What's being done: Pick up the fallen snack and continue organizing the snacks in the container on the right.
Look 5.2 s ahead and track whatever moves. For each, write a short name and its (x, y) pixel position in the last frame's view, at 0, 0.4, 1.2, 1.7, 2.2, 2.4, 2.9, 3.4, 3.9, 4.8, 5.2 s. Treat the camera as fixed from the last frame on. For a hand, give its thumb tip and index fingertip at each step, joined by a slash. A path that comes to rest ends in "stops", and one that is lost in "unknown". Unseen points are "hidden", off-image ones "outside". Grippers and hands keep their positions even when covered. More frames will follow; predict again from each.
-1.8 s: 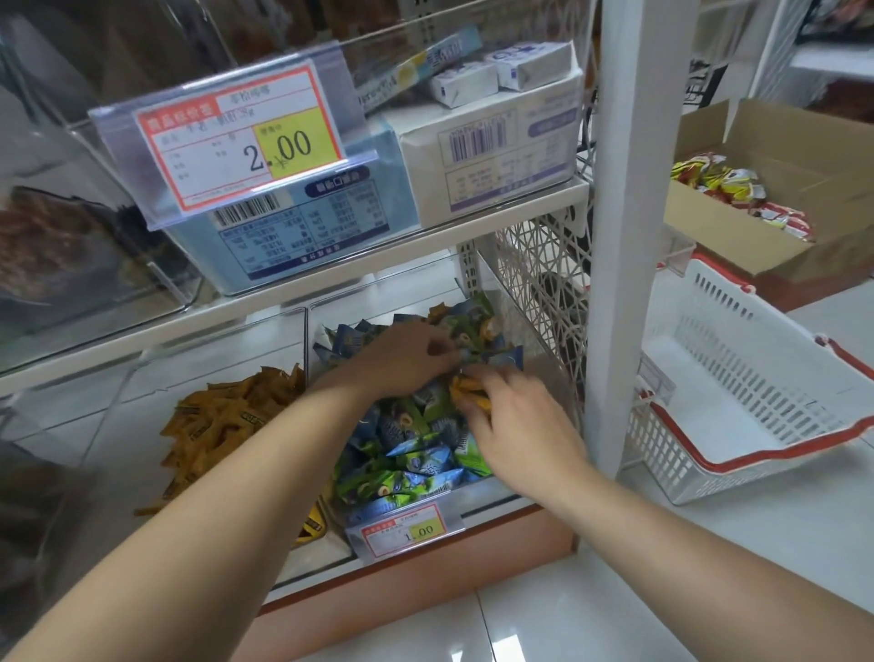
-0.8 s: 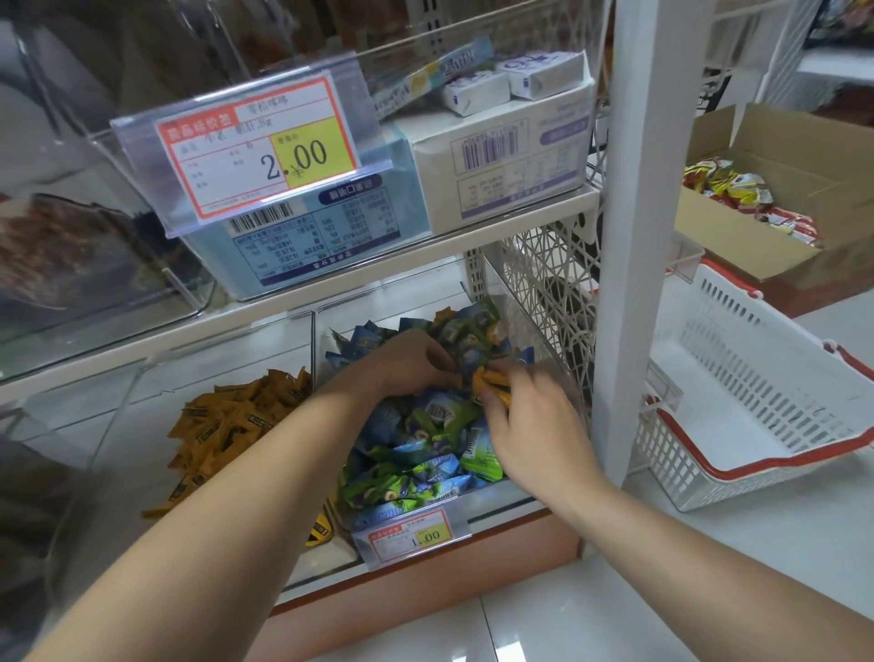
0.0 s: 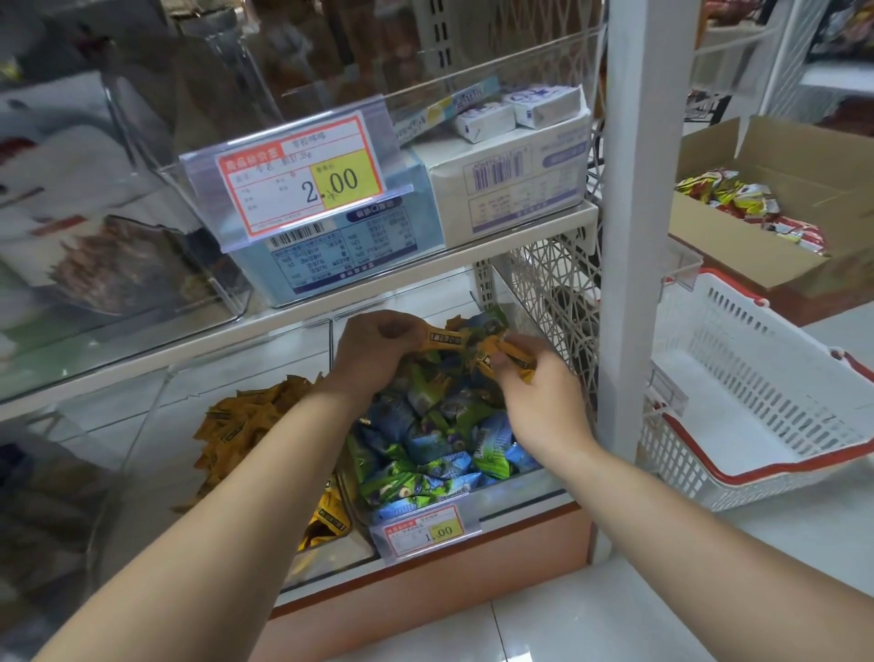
bunch of orange snack packets: (505, 356) (505, 359) (501, 360) (311, 394) hidden hidden hidden hidden hidden hidden hidden
orange snack packet: (444, 338) (451, 370) (454, 356) (249, 407) hidden hidden hidden hidden hidden hidden hidden
orange snack packet: hidden hidden hidden hidden hidden hidden hidden (479, 320) (490, 328) (485, 358) (490, 375)
left hand: (423, 330)/(427, 323) (447, 356)/(444, 369) (459, 351)/(456, 348) (252, 412)/(256, 399) (278, 442)/(288, 414) (400, 374)/(407, 363) (470, 318)/(460, 325) (475, 335)/(472, 325) (479, 344)/(490, 321) (482, 372)/(495, 357) (494, 320)/(498, 315)
right hand: (493, 347)/(497, 337) (495, 349)/(499, 338) (490, 355)/(496, 337) (285, 397)/(295, 382) (382, 434)/(392, 402) (441, 429)/(465, 369) (449, 413)/(470, 367) (452, 413)/(470, 377) (452, 414)/(471, 384) (471, 344)/(462, 351) (485, 380)/(477, 366)

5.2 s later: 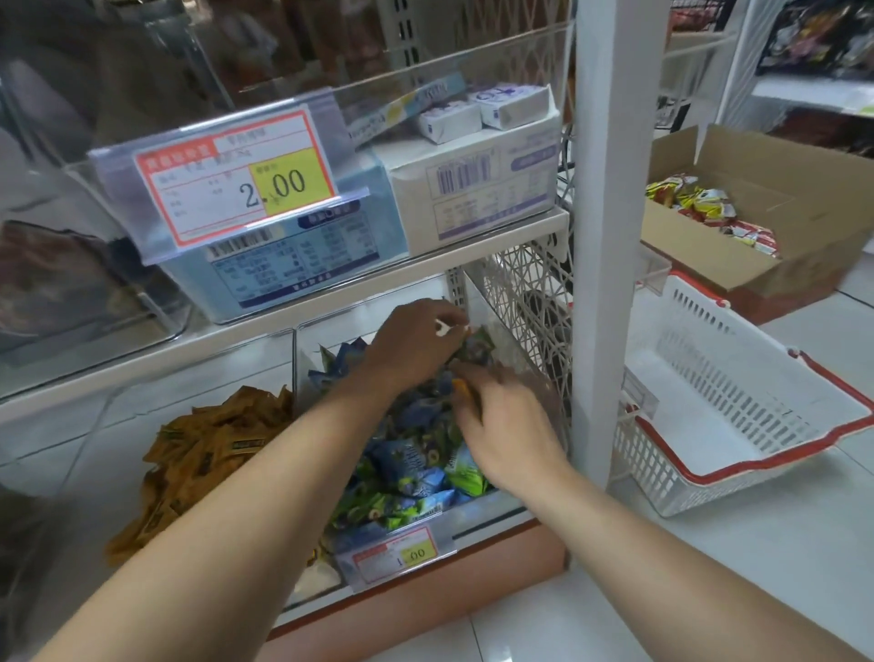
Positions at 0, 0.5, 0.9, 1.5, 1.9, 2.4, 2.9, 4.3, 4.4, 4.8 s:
orange snack packet: (462, 386) (461, 399) (463, 403) (465, 408) (464, 406) (464, 408) (463, 398) hidden hidden hidden
bunch of orange snack packets: hidden (460, 345) (460, 345) (475, 364) (472, 350) (475, 346) (448, 310) hidden hidden hidden
left hand: (465, 327)/(469, 322) (418, 367)/(414, 353) (465, 336)/(436, 334) (485, 357)/(456, 363) (482, 366)/(466, 365) (480, 370)/(471, 364) (457, 309)/(445, 309) (168, 496)/(173, 457) (231, 494)/(244, 460) (473, 425)/(472, 378)
right hand: (456, 391)/(447, 376) (460, 403)/(446, 364) (458, 405)/(451, 381) (459, 411)/(450, 382) (457, 408)/(450, 384) (457, 411)/(450, 387) (456, 398)/(448, 371) (322, 459)/(327, 421) (420, 454)/(422, 417) (453, 467)/(471, 427)

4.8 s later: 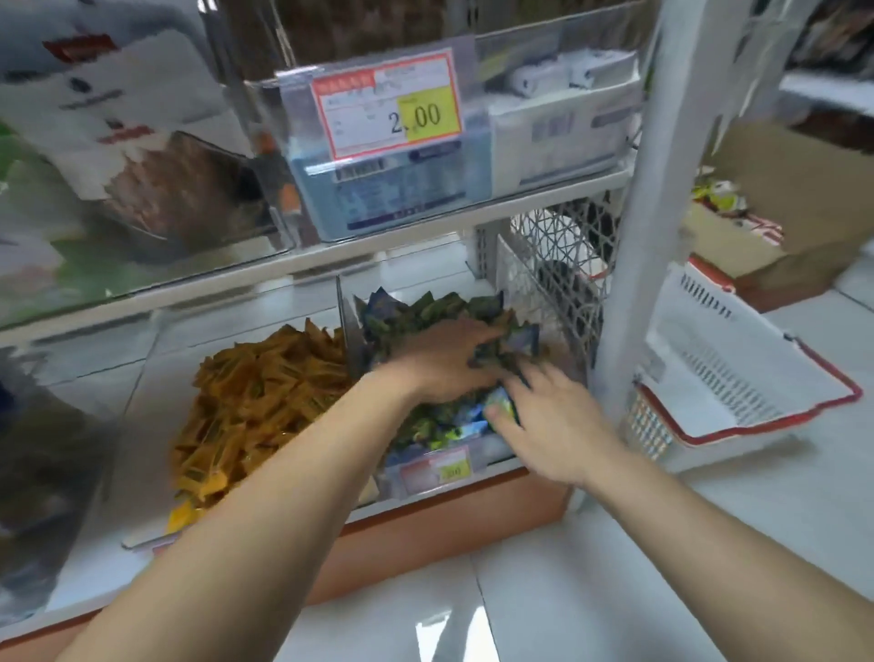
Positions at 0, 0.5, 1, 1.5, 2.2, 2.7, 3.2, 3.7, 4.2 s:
bunch of orange snack packets: hidden hidden hidden (485, 329) (469, 294) (515, 342) (538, 349) (520, 363) (513, 378)
left hand: (507, 368)/(504, 329) (444, 316)/(431, 310) (461, 320)/(448, 306) (491, 348)/(489, 324) (463, 282)/(460, 280) (524, 373)/(527, 336) (508, 356)/(509, 336) (474, 328)/(481, 328) (495, 363)/(492, 346)
right hand: (489, 401)/(501, 372) (495, 406)/(502, 369) (492, 405)/(498, 370) (495, 404)/(498, 370) (485, 341)/(489, 317) (526, 319)/(512, 324) (514, 374)/(501, 362) (477, 392)/(488, 381) (498, 379)/(491, 339)

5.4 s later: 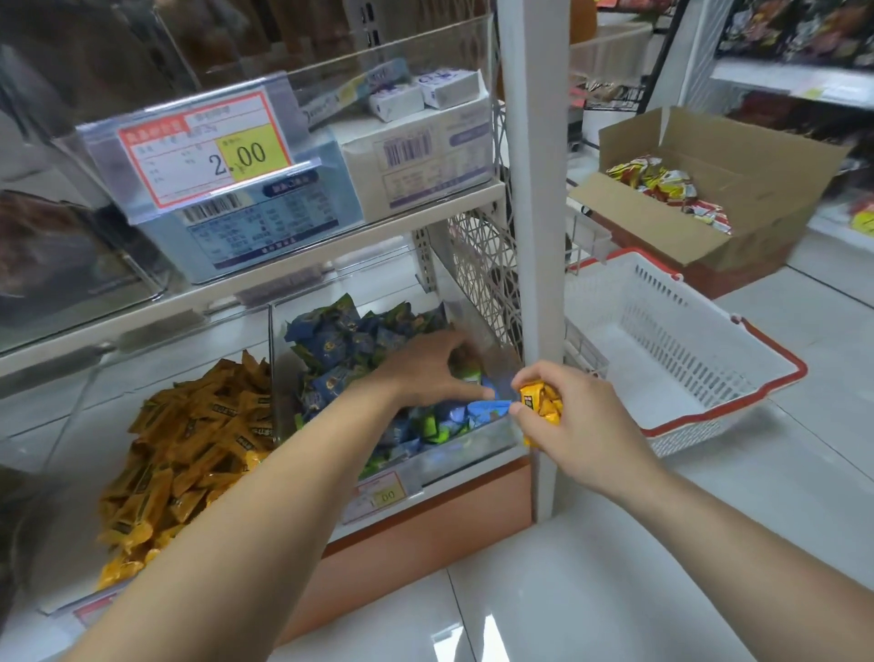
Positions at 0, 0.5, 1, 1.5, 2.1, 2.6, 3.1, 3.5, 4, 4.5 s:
bunch of orange snack packets: (539, 401) (525, 398) (523, 398) (525, 394) (473, 393) (177, 389) hidden hidden hidden hidden
bunch of orange snack packets: hidden (464, 351) (466, 356) (456, 348) (387, 327) (127, 428) hidden hidden hidden hidden
left hand: (495, 392)/(479, 356) (451, 338)/(456, 333) (484, 380)/(471, 352) (482, 359)/(472, 356) (373, 294)/(375, 305) (166, 441)/(163, 412) (184, 444)/(185, 411) (439, 351)/(442, 344) (466, 355)/(465, 355) (467, 366)/(472, 360)
right hand: (510, 406)/(514, 390) (500, 404)/(505, 386) (499, 405)/(508, 391) (501, 400)/(508, 391) (442, 395)/(452, 383) (161, 407)/(179, 401) (331, 418)/(343, 383) (419, 430)/(451, 422) (424, 436)/(443, 425) (420, 433)/(441, 419)

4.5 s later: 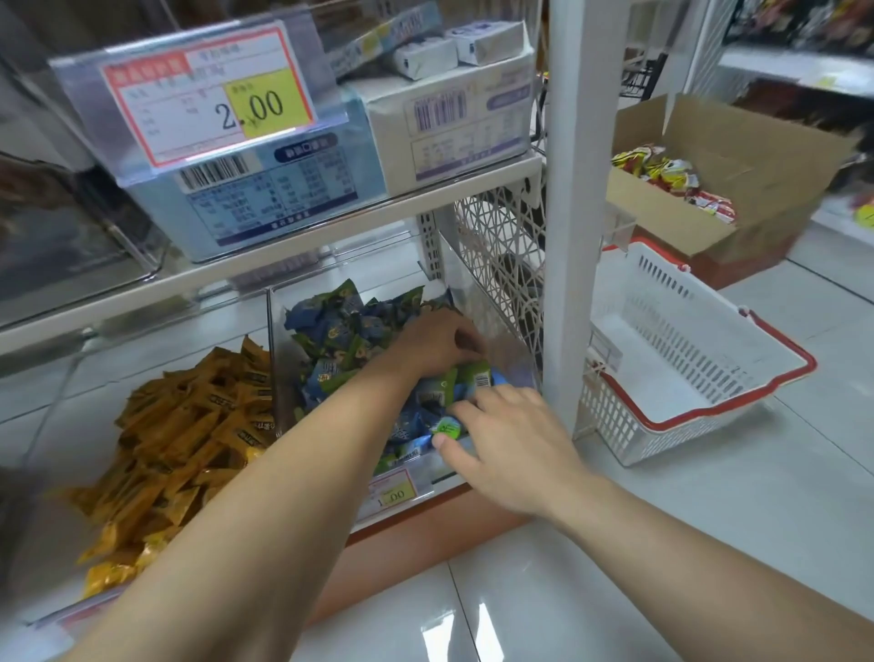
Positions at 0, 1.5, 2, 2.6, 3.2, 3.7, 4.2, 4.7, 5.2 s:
orange snack packet: hidden (455, 389) (454, 390) (453, 393) (464, 348) (411, 384) (340, 389) (319, 394) hidden
bunch of orange snack packets: hidden (457, 331) (454, 334) (436, 325) (432, 284) (352, 383) (291, 384) (299, 404) (218, 400)
left hand: (478, 357)/(482, 352) (476, 349)/(470, 331) (475, 357)/(466, 338) (448, 338)/(446, 330) (442, 291)/(443, 274) (364, 393)/(364, 365) (301, 379)/(289, 353) (343, 401)/(328, 365) (235, 399)/(204, 353)
right hand: (436, 429)/(453, 413) (463, 391)/(453, 381) (458, 390)/(450, 383) (458, 390)/(454, 389) (460, 351)/(454, 339) (391, 372)/(383, 373) (329, 394)/(321, 388) (333, 381)/(338, 384) (383, 423)/(401, 373)

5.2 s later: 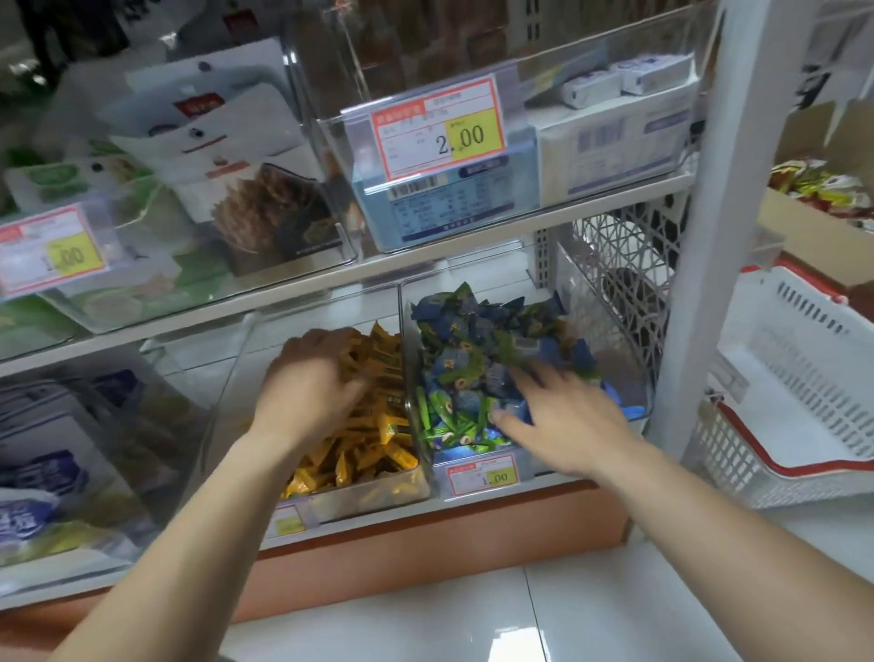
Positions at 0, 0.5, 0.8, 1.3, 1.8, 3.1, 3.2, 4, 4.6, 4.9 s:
bunch of orange snack packets: hidden hidden (561, 337) (559, 347) (548, 378) (558, 370) (558, 370) (561, 370) (579, 343) (560, 349)
orange snack packet: hidden hidden hidden hidden hidden hidden hidden (554, 319) (558, 291) (526, 344)
left hand: (372, 369)/(351, 329) (583, 363)/(567, 351) (564, 369)/(558, 364) (549, 341)/(559, 340) (573, 334)/(556, 341) (564, 331)/(560, 328) (563, 330)/(556, 325) (565, 330)/(561, 324) (553, 269)/(550, 276) (513, 327)/(526, 319)
right hand: (493, 410)/(510, 368) (507, 415)/(516, 395) (508, 419)/(514, 390) (544, 355)/(551, 324) (550, 386)/(552, 378) (566, 369)/(563, 352) (564, 369)/(562, 351) (563, 368)/(562, 362) (584, 336)/(578, 336) (583, 332)/(575, 305)

